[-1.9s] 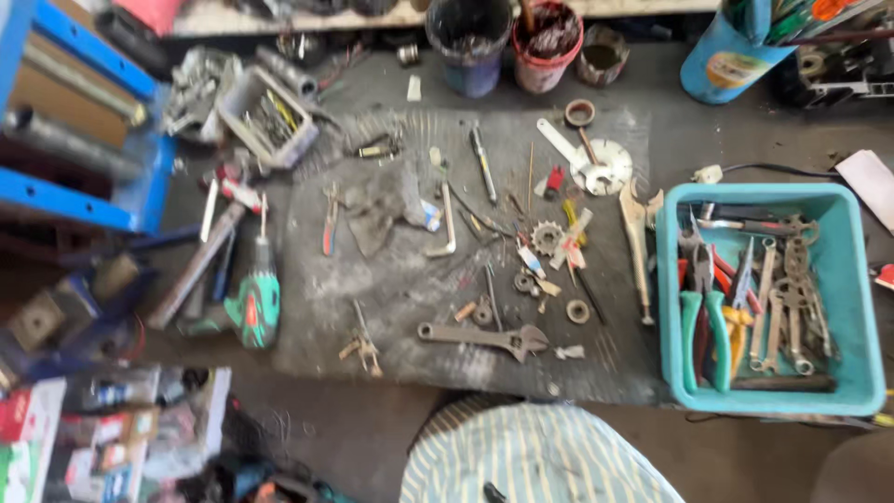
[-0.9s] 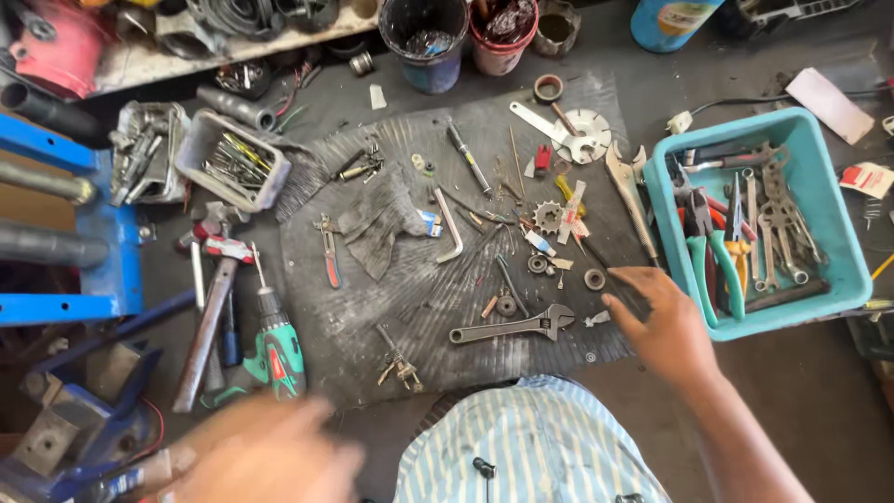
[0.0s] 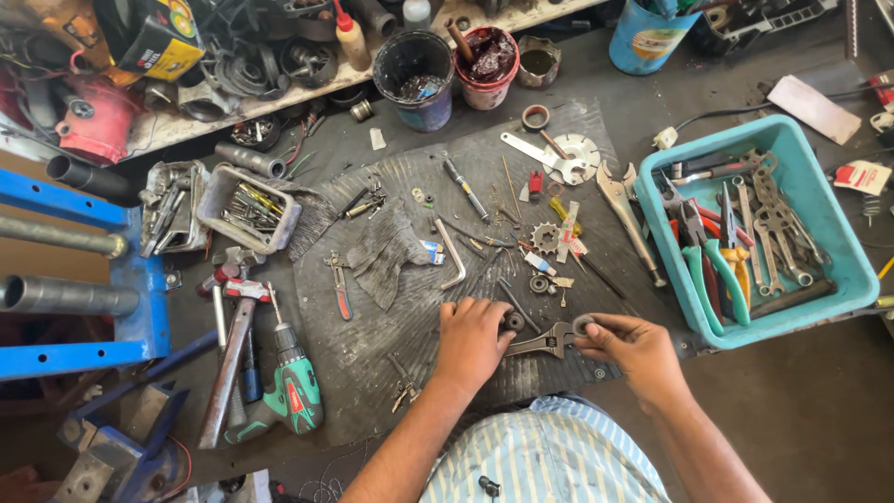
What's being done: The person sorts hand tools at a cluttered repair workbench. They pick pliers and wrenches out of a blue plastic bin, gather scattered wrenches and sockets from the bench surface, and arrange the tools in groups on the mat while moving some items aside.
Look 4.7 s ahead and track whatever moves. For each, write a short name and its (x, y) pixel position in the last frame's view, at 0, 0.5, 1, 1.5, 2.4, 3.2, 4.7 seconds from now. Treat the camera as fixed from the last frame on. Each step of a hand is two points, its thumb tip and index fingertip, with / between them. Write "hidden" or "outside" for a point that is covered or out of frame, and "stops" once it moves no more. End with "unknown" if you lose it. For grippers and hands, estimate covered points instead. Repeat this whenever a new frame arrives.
steel ball bearing: (584, 327) (570, 333) (566, 338) (554, 347) (551, 351) (494, 310) (517, 297)
steel ball bearing: (513, 321) (513, 320) (507, 328) (547, 347) (544, 352) (491, 312) (513, 298)
small dark ball bearing: (539, 284) (539, 284) (539, 284) (539, 284) (539, 284) (540, 285) (521, 295)
left hand: (514, 338)/(507, 312) (520, 333)/(505, 312) (490, 341)/(512, 318) (545, 367)/(546, 331) (550, 369)/(552, 333) (491, 323)/(490, 299) (516, 304)/(508, 284)
right hand: (592, 330)/(585, 321) (587, 338)/(578, 333) (582, 354)/(574, 340) (567, 363)/(560, 347) (560, 360)/(553, 356) (549, 291)/(549, 283) (531, 298)/(526, 295)

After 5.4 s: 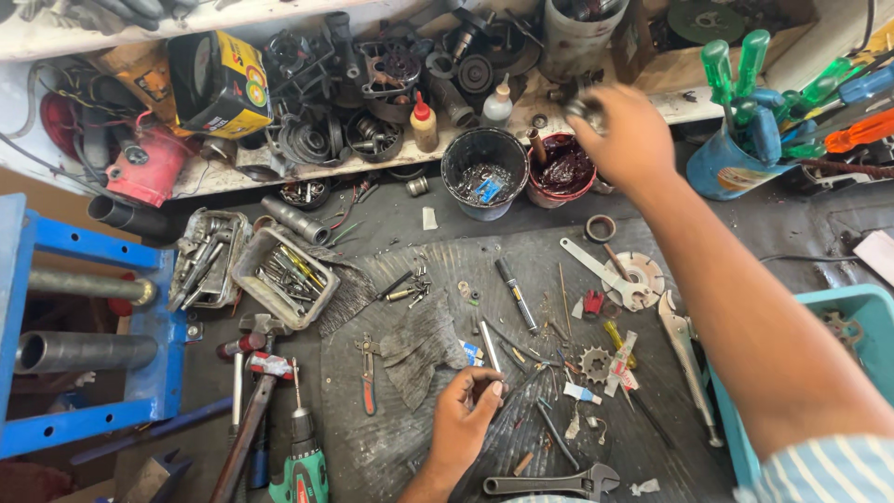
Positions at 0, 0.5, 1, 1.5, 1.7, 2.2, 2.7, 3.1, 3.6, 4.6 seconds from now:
small crumpled grey tube: (644, 486) (644, 486) (644, 486) (644, 486) (644, 486) (638, 484) outside outside outside (679, 492)
left hand: (498, 386)/(502, 379) (478, 389)/(481, 381) (538, 451)/(542, 429) (541, 499)/(547, 481) (530, 495)/(533, 475) outside/(593, 483) outside outside outside outside/(680, 495)
right hand: (572, 123)/(582, 107) (576, 81)/(560, 66) (649, 445)/(638, 422) outside/(656, 471) outside/(648, 469) (644, 495)/(649, 479) outside/(767, 484) outside/(889, 496) outside/(801, 478) (668, 489)/(647, 478)

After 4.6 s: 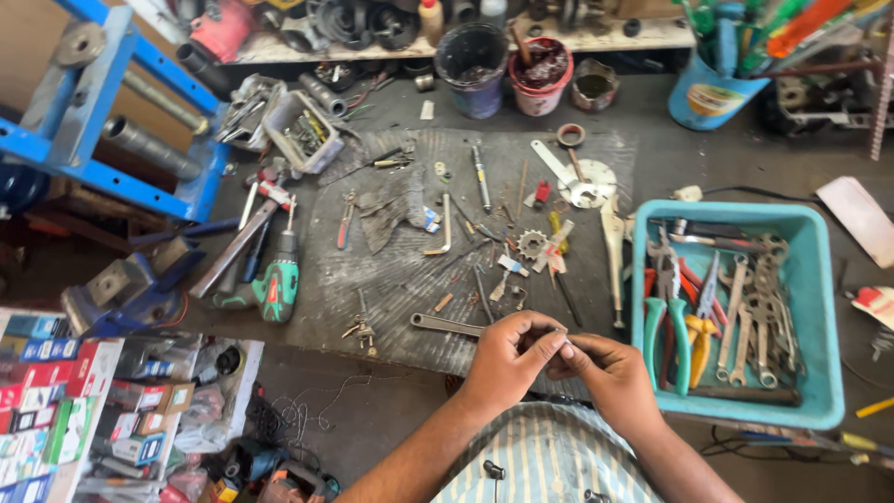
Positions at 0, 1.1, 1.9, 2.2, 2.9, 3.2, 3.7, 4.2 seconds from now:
adjustable wrench: (464, 328) (464, 328) (464, 332) (486, 316) (830, 282) (771, 273) stops
left hand: (559, 337)/(559, 334) (307, 156)/(301, 153) (459, 347)/(464, 327) (482, 342)/(479, 322) (546, 347)/(557, 341) (549, 342)/(560, 332) (504, 285)/(507, 271) (528, 273)/(528, 239)
right hand: (563, 350)/(552, 344) (523, 361)/(538, 333) (496, 365)/(519, 327) (511, 347)/(551, 314) (791, 317)/(832, 278) (736, 307)/(759, 288) (698, 303)/(699, 287) (567, 284)/(569, 263)

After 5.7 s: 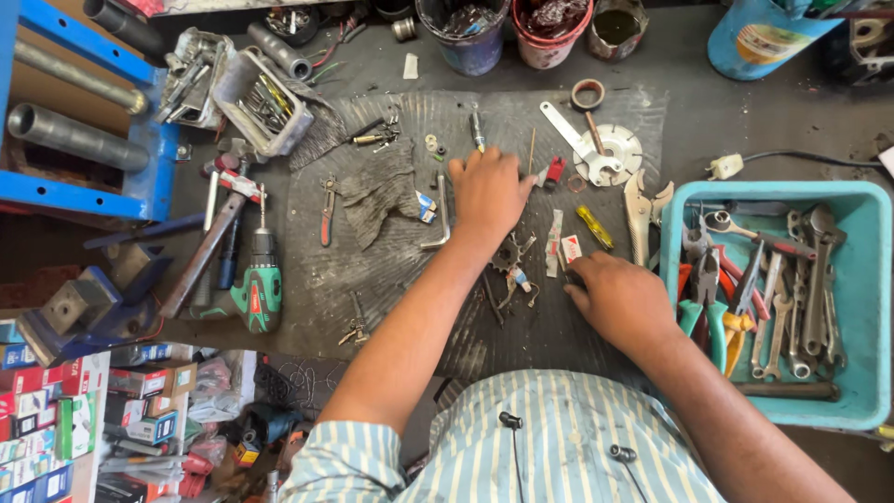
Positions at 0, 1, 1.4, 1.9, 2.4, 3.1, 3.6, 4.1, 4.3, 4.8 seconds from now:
thin copper wire rod: (531, 156) (677, 305) outside hidden hidden hidden hidden hidden hidden hidden
thin metal drill bit: hidden hidden hidden hidden hidden (589, 319) (599, 324) (589, 341) (554, 335) (552, 337)
left hand: (531, 184)/(513, 172) (648, 283)/(648, 262) (564, 271)/(571, 259) (536, 254)/(538, 241) (501, 269)/(504, 259) (582, 318)/(597, 282) (588, 320)/(595, 310) (594, 320)/(553, 337) (569, 305)/(543, 336) (563, 310)/(544, 337)
right hand: (569, 291)/(574, 274) (664, 303)/(670, 288) (852, 321)/(882, 303) (600, 298)/(603, 296) (652, 333)/(665, 326) (716, 334)/(727, 315) (622, 356)/(630, 340) (615, 360)/(621, 347) (746, 310)/(757, 308) (853, 260)/(862, 256)

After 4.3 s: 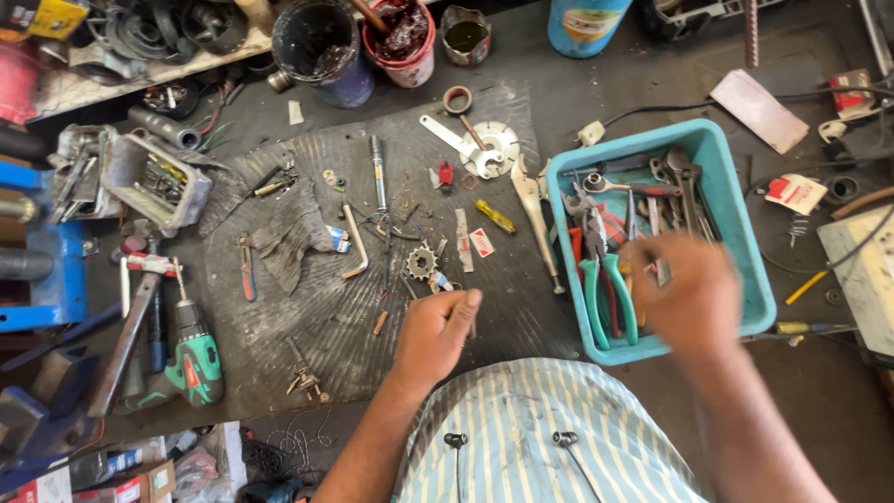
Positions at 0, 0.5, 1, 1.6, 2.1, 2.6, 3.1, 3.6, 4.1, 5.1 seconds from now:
short black hose: (409, 288) (409, 288) (409, 288) (409, 288) (409, 288) (409, 288) (409, 288) (441, 315) (431, 334) hidden
left hand: (477, 294)/(467, 330) (472, 301)/(467, 331) (470, 315)/(467, 322) (393, 310)/(394, 295) (148, 152)/(152, 152) (185, 190)/(187, 180) (392, 340)/(381, 322) (403, 282)/(386, 264) (407, 319)/(409, 312) (449, 346)/(465, 323)
right hand: (630, 256)/(639, 251) (719, 188)/(725, 183) (714, 197)/(715, 186) (464, 345)/(464, 313) (467, 361)/(473, 333) (478, 374)/(487, 349) (428, 337)/(449, 327) (456, 333)/(455, 331) (463, 349)/(459, 341) (607, 323)/(615, 292)

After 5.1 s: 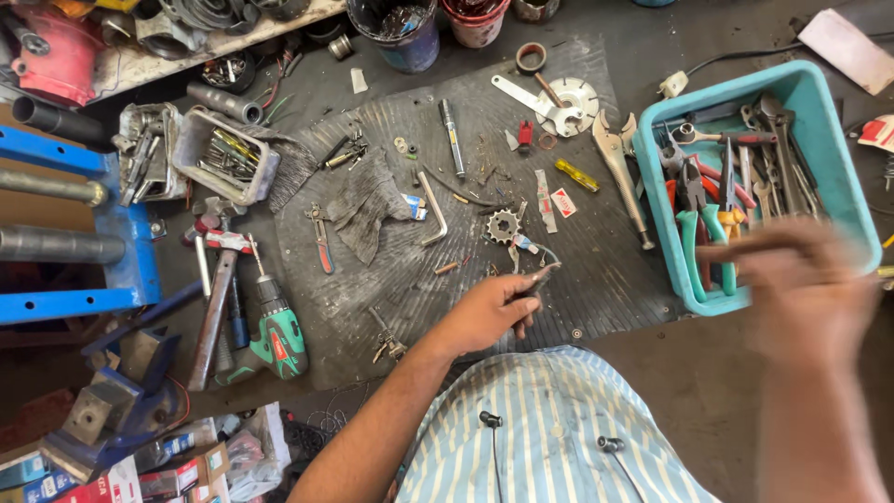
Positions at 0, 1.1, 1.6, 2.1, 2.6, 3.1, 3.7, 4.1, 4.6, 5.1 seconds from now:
toothed metal sprocket: (503, 225) (503, 225) (503, 225) (506, 221) (501, 248) (615, 346) (634, 342) hidden hidden hidden
left hand: (535, 305)/(547, 282) (304, 173)/(311, 149) (373, 159)/(376, 144) (500, 247)/(499, 224) (479, 242)/(486, 244) (559, 293)/(557, 288) (565, 286)/(567, 280) (534, 285)/(537, 279) (489, 306)/(489, 293) (490, 230)/(486, 215)
right hand: (721, 266)/(726, 236) (570, 304)/(569, 268) (580, 313)/(578, 283) (543, 297)/(543, 277) (551, 297)/(546, 279) (628, 356)/(613, 345) (639, 341)/(635, 335) (640, 388)/(632, 377) (622, 374)/(626, 366) (542, 294)/(552, 282)

